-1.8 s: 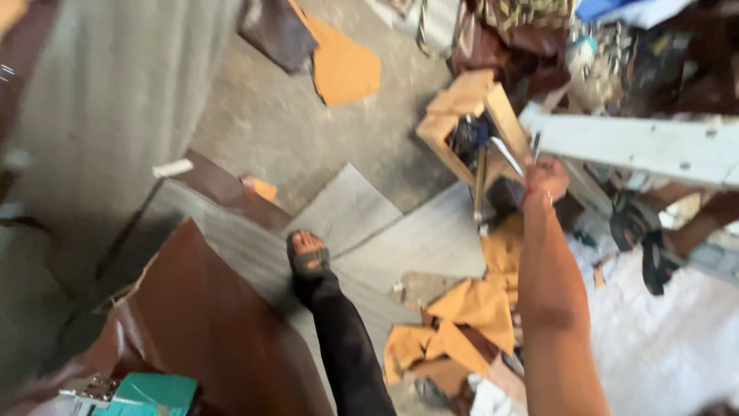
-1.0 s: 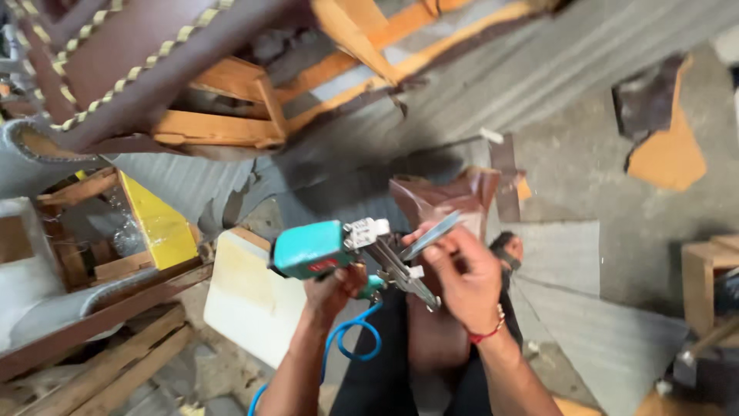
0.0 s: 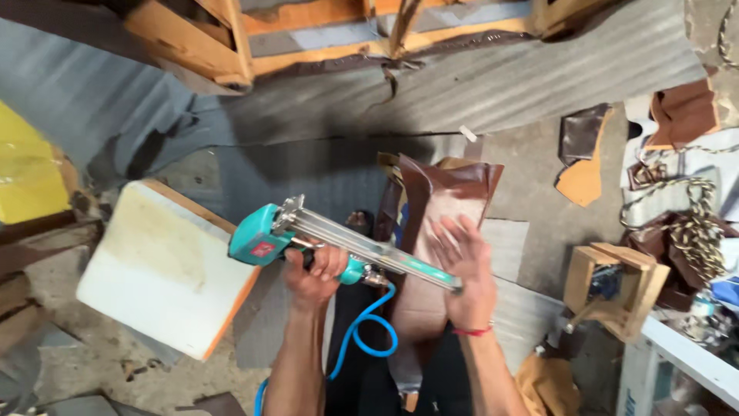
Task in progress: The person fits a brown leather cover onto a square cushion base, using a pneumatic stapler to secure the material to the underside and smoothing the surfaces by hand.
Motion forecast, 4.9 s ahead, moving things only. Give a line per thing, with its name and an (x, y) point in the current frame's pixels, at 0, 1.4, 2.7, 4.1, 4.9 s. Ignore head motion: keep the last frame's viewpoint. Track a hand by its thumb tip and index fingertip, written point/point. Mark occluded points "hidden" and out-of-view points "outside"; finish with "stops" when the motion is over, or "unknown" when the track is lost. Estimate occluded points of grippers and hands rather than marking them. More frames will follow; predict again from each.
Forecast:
teal pneumatic stapler: (318, 245) (357, 304) (368, 321) (285, 238) (285, 238)
square cushion with brown leather cover: (433, 260) (430, 234) (432, 240) (417, 238) (432, 227)
left hand: (289, 256)/(319, 261) (367, 293)/(369, 317) (380, 319)/(374, 338) (425, 152)/(415, 152) (441, 182)/(425, 187)
right hand: (457, 252)/(438, 225) (422, 246)/(431, 234) (428, 247)/(429, 239) (461, 230)/(488, 221) (456, 202)/(476, 190)

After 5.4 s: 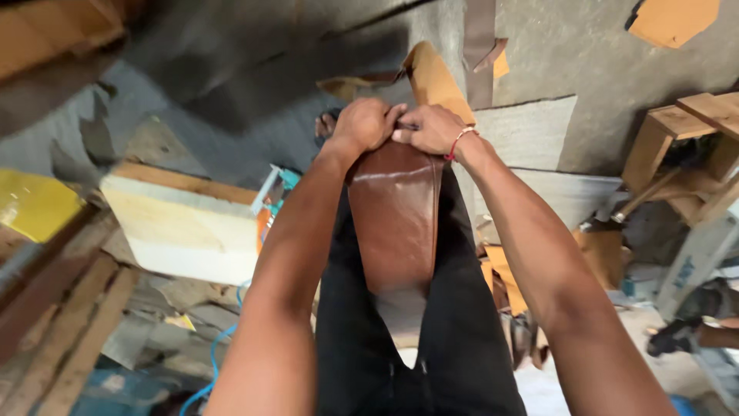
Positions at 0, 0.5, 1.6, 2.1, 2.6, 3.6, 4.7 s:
teal pneumatic stapler: (277, 191) (277, 191) (277, 191) (277, 191) (277, 191) (277, 191) (311, 127)
square cushion with brown leather cover: (396, 191) (401, 192) (397, 179) (407, 186) (413, 189) (402, 169) (396, 190)
left hand: (403, 104)/(391, 117) (405, 96)/(397, 112) (393, 90)/(382, 107) (397, 106)/(386, 113) unknown
right hand: (398, 137)/(410, 135) (402, 134)/(408, 123) (387, 134)/(396, 138) (404, 134)/(411, 125) (391, 125)/(398, 117) (396, 128)/(406, 126) (364, 139)/(359, 128)

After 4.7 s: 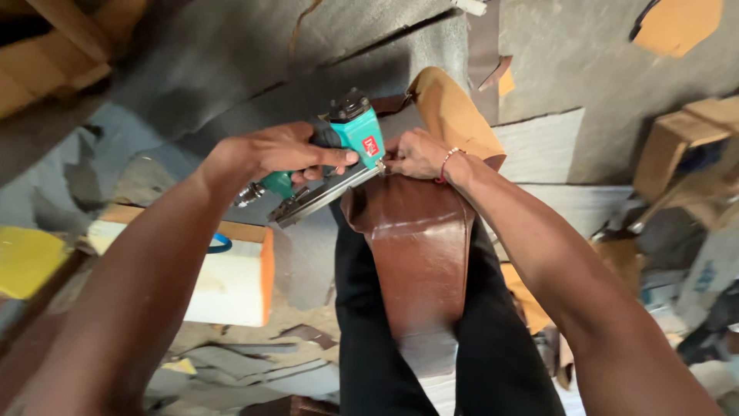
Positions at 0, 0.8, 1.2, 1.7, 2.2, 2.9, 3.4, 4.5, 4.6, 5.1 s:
teal pneumatic stapler: (329, 162) (347, 156) (354, 167) (269, 151) (286, 193) (286, 193) (286, 193) hidden hidden hidden
square cushion with brown leather cover: (418, 220) (404, 226) (403, 229) (409, 219) (393, 214) (430, 280) (377, 262) (389, 242) (398, 218) (357, 183)
left hand: (356, 160)/(329, 172) (362, 161)/(337, 177) (374, 175)/(347, 184) (284, 174)/(266, 160) (353, 171)/(357, 173) (407, 353)/(390, 312) (473, 239)/(466, 212) (361, 217)/(371, 229) (360, 226)/(369, 236) (333, 223)/(333, 228)
right hand: (380, 169)/(373, 156) (376, 165)/(367, 157) (374, 169)/(368, 160) (410, 164)/(413, 160) (484, 251)/(478, 237) (477, 275)/(462, 265) (495, 146)/(481, 151) (439, 274)/(414, 251) (447, 239)/(410, 223) (429, 233)/(420, 226)

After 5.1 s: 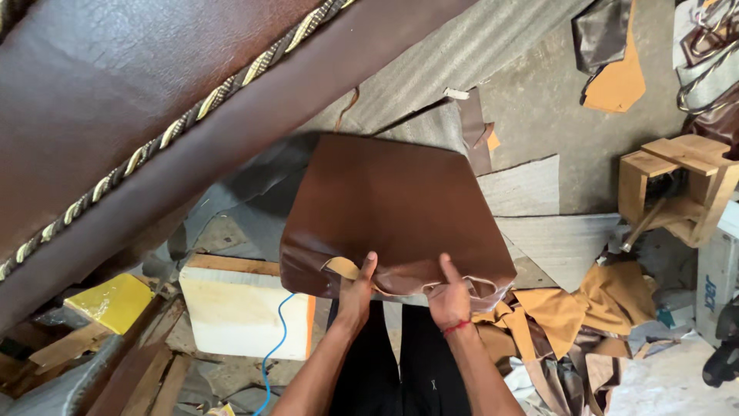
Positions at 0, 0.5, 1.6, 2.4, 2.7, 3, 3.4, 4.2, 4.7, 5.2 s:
square cushion with brown leather cover: (393, 220) (407, 219) (409, 218) (401, 215) (390, 215) (382, 217) (385, 219) (381, 220) (402, 208) (404, 207)
left hand: (372, 253)/(371, 258) (374, 271)/(371, 298) (370, 280)/(370, 299) (389, 285)/(391, 293) (396, 303)/(400, 309) (396, 289)/(400, 288) (395, 282)/(398, 281) (394, 285)/(394, 277) (384, 294)/(387, 295) (378, 305)/(381, 307)
right hand: (443, 258)/(436, 254) (451, 280)/(446, 279) (441, 298)/(434, 297) (419, 299)/(415, 310) (425, 305)/(419, 307) (423, 290)/(420, 290) (423, 281)/(419, 288) (396, 275)/(391, 248) (404, 217)/(405, 200) (406, 239)/(395, 230)

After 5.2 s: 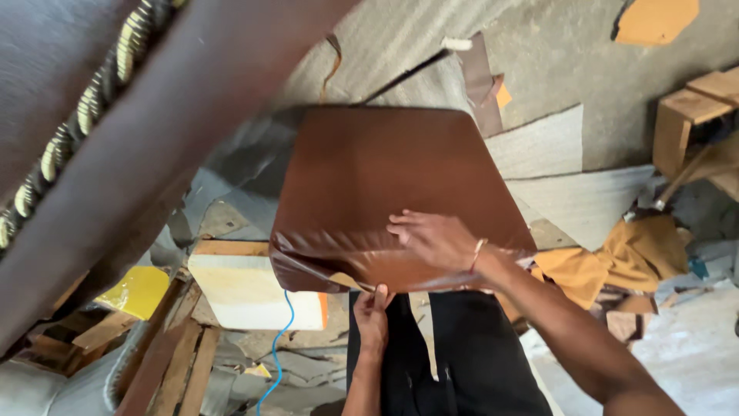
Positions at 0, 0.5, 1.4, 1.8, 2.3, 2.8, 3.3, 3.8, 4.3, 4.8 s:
left hand: (382, 287)/(385, 288) (386, 292)/(388, 283) (396, 281)/(395, 275) (379, 220)/(398, 200) (382, 206)/(385, 209) (379, 233)/(383, 222) (382, 236)/(389, 245) (382, 242)/(381, 240) (379, 259)/(383, 257) (389, 262)/(400, 266)
right hand: (402, 224)/(391, 214) (374, 137)/(373, 120) (401, 214)/(384, 191) (453, 209)/(432, 191) (427, 175)/(411, 161) (424, 161)/(409, 145) (454, 233)/(438, 210) (461, 233)/(449, 236) (455, 268)/(456, 268) (433, 260)/(431, 281)

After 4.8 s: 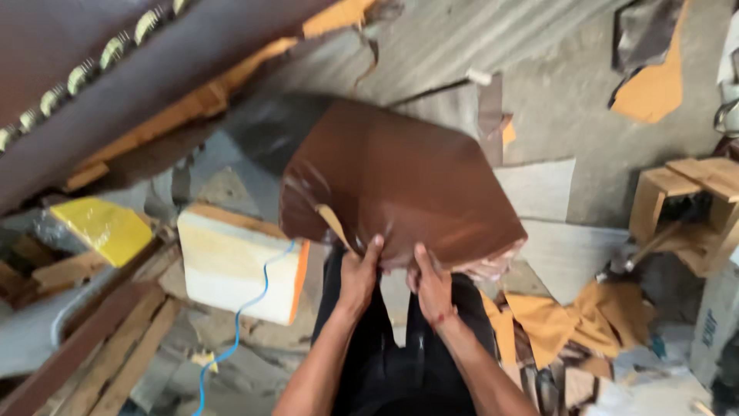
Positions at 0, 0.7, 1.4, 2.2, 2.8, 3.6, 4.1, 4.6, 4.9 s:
teal pneumatic stapler: hidden hidden (289, 206) (289, 206) (289, 206) (289, 206) (319, 242) (360, 292) (364, 285)
square cushion with brown leather cover: (393, 191) (390, 195) (389, 190) (376, 191) (388, 188) (407, 193) (396, 196) stops
left hand: (380, 240)/(388, 249) (385, 255)/(388, 257) (389, 239)/(393, 236) (400, 241)/(400, 248) (412, 238)/(404, 248) (337, 192)/(329, 180) (358, 226)/(351, 228) (392, 317)/(374, 288) (385, 314)/(370, 284)
right hand: (419, 251)/(412, 270) (418, 263)/(411, 276) (418, 238)/(412, 255) (420, 226)/(405, 199) (423, 248)/(413, 225) (454, 269)/(444, 252) (433, 261)/(422, 252) (419, 274)/(415, 265) (411, 282)/(404, 269)

